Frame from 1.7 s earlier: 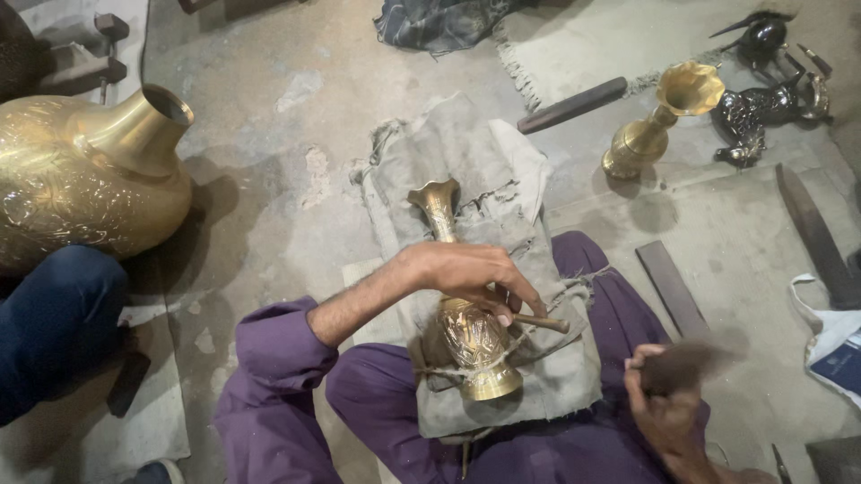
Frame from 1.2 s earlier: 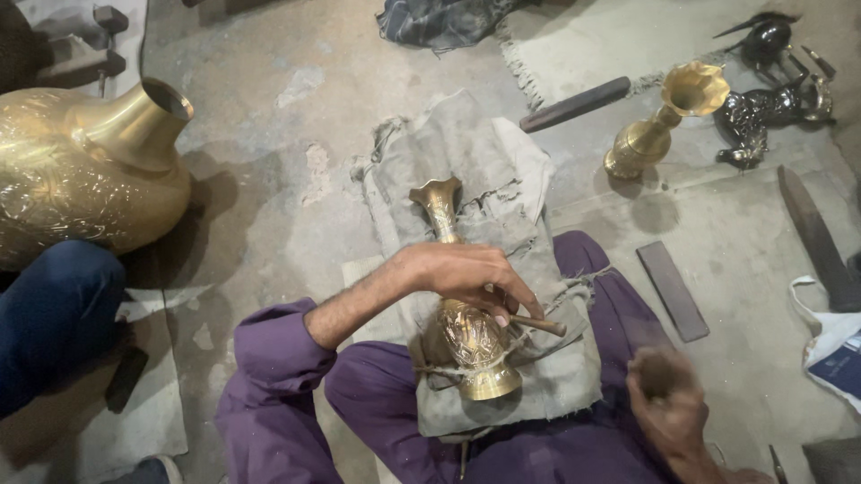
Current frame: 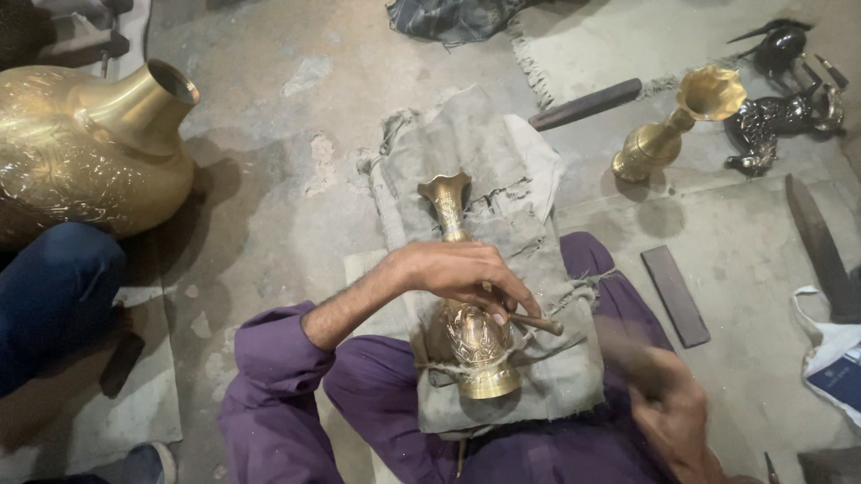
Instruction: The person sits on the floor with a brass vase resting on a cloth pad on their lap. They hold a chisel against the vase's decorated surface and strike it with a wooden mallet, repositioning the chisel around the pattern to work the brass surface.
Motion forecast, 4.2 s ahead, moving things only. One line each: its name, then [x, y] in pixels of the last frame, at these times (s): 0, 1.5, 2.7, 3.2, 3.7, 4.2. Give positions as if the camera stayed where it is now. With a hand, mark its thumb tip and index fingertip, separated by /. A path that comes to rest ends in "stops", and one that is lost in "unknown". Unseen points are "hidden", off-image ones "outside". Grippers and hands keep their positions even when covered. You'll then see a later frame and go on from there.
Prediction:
small metal chisel: [533, 321] [527, 311] [523, 278] [529, 303] [525, 297] [522, 292]
flat wooden mallet stick: [635, 358] [625, 331] [645, 295] [651, 337] [612, 319] [616, 308]
left hand: [508, 323]/[540, 315] [500, 315]/[533, 301] [499, 301]/[527, 273] [501, 312]/[535, 294] [496, 309]/[528, 287] [496, 307]/[526, 283]
right hand: [633, 384]/[648, 349] [658, 376]/[660, 337] [635, 359]/[657, 308] [635, 358]/[661, 317] [643, 356]/[641, 309] [645, 349]/[640, 298]

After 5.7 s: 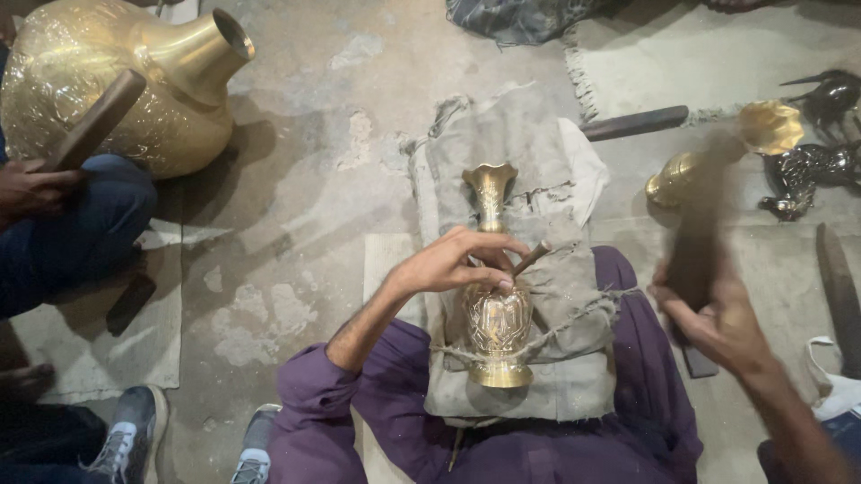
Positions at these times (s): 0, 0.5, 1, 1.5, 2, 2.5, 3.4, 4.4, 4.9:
small metal chisel: [529, 259] [520, 252] [516, 247] [511, 243] [509, 241] [508, 236] [509, 242] [492, 239] [488, 234]
flat wooden mallet stick: [700, 229] [688, 211] [642, 209] [639, 211] [624, 207] [620, 193] [606, 199] [577, 191] [583, 162]
left hand: [507, 285]/[527, 251] [506, 280]/[519, 242] [503, 278]/[512, 241] [503, 275]/[508, 235] [505, 274]/[504, 232] [502, 268]/[506, 227] [502, 273]/[507, 234] [492, 268]/[491, 231] [488, 266]/[486, 231]
right hand: [658, 288]/[673, 237] [667, 260]/[691, 197] [668, 245]/[656, 184] [675, 241]/[648, 195] [688, 231]/[641, 196] [671, 235]/[648, 168] [662, 232]/[628, 179] [656, 206]/[587, 165] [600, 186]/[559, 154]

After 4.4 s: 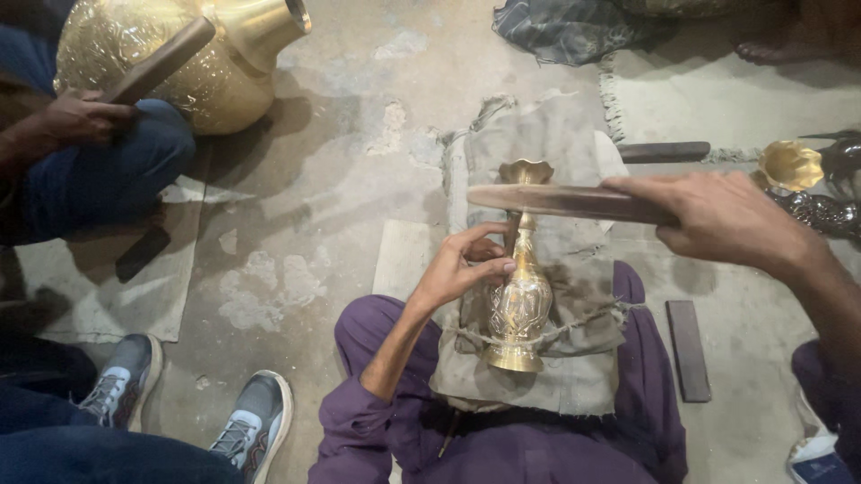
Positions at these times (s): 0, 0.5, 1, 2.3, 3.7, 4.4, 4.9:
small metal chisel: [511, 238] [507, 233] [498, 236] [494, 246] [488, 256] [491, 259] [496, 262]
flat wooden mallet stick: [599, 204] [610, 176] [564, 130] [564, 176] [570, 201] [574, 161] [570, 209]
left hand: [508, 265]/[511, 231] [504, 263]/[505, 230] [502, 263]/[501, 232] [499, 270]/[495, 238] [497, 278]/[489, 246] [498, 281]/[491, 246] [501, 283]/[495, 249]
right hand: [673, 228]/[612, 180] [623, 201]/[587, 165] [600, 190]/[578, 131] [612, 179]/[583, 168] [621, 196]/[581, 189] [596, 191]/[577, 153] [618, 209]/[584, 197]

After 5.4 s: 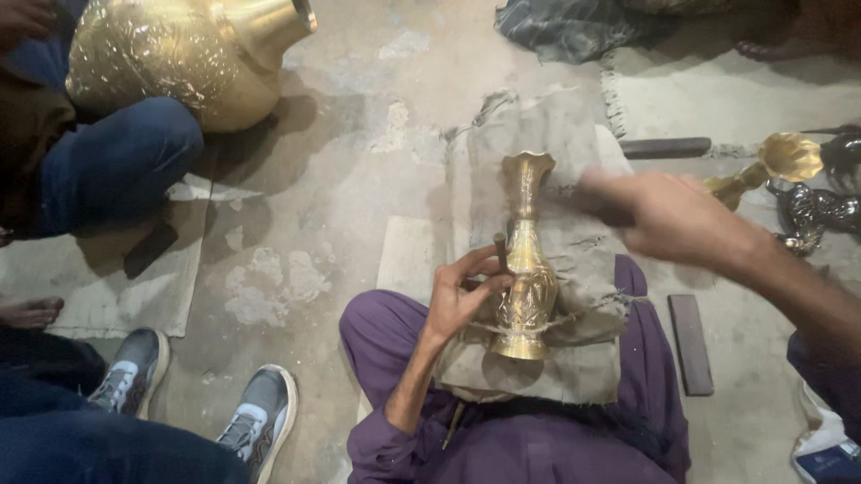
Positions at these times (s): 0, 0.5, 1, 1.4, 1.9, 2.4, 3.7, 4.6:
small metal chisel: [502, 255] [503, 259] [508, 266] [513, 275] [430, 289] [457, 279] [485, 258] [484, 257]
flat wooden mallet stick: [592, 200] [586, 158] [580, 215] [593, 220] [558, 314] [567, 329] [597, 236] [627, 204]
left hand: [506, 281]/[501, 245] [507, 281]/[500, 247] [500, 285]/[507, 254] [498, 299]/[514, 274] [449, 296]/[425, 277] [476, 286]/[453, 268] [498, 276]/[480, 243] [500, 275]/[480, 244]
right hand: [622, 219]/[579, 187] [600, 206]/[588, 174] [626, 214]/[601, 201] [627, 251]/[609, 217] [569, 361]/[572, 327] [560, 389]/[553, 332] [619, 283]/[613, 227] [628, 204]/[563, 183]

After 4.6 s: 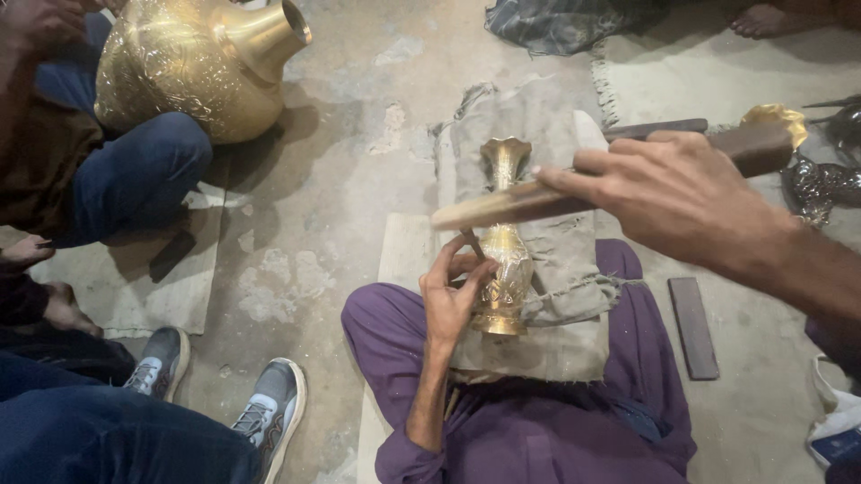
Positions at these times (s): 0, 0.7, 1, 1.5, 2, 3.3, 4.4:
small metal chisel: [475, 246] [469, 249] [468, 249] [465, 253] [466, 256] [472, 272] [476, 285]
flat wooden mallet stick: [605, 184] [560, 172] [548, 168] [589, 176] [618, 186] [635, 213] [664, 235]
left hand: [491, 263]/[472, 234] [487, 264]/[464, 237] [486, 264]/[463, 238] [486, 269]/[460, 243] [488, 269]/[465, 246] [493, 278]/[479, 266] [497, 285]/[485, 272]
right hand: [606, 184]/[543, 167] [596, 170]/[553, 141] [592, 180]/[552, 139] [585, 183]/[545, 154] [592, 196]/[553, 166] [608, 227]/[553, 197] [631, 235]/[577, 213]

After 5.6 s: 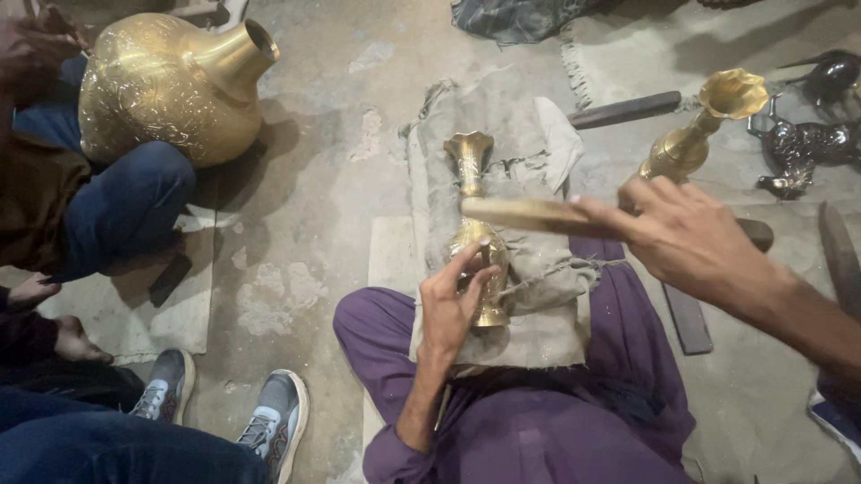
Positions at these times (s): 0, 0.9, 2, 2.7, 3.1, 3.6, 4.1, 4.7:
small metal chisel: [482, 255] [484, 261] [480, 265] [483, 270] [493, 274] [501, 271] [503, 270] [504, 263]
flat wooden mallet stick: [612, 222] [614, 231] [629, 231] [616, 214] [637, 241] [634, 231] [628, 232] [648, 255]
left hand: [489, 272]/[483, 239] [491, 273]/[490, 242] [492, 280]/[481, 249] [492, 279]/[481, 253] [501, 283]/[493, 263] [501, 286]/[498, 259] [503, 288]/[497, 263] [504, 281]/[501, 254]
right hand: [630, 230]/[577, 200] [630, 233]/[589, 209] [636, 231]/[599, 212] [634, 240]/[632, 185] [638, 242]/[614, 220] [655, 245]/[648, 204] [648, 253]/[637, 214] [672, 261]/[648, 233]

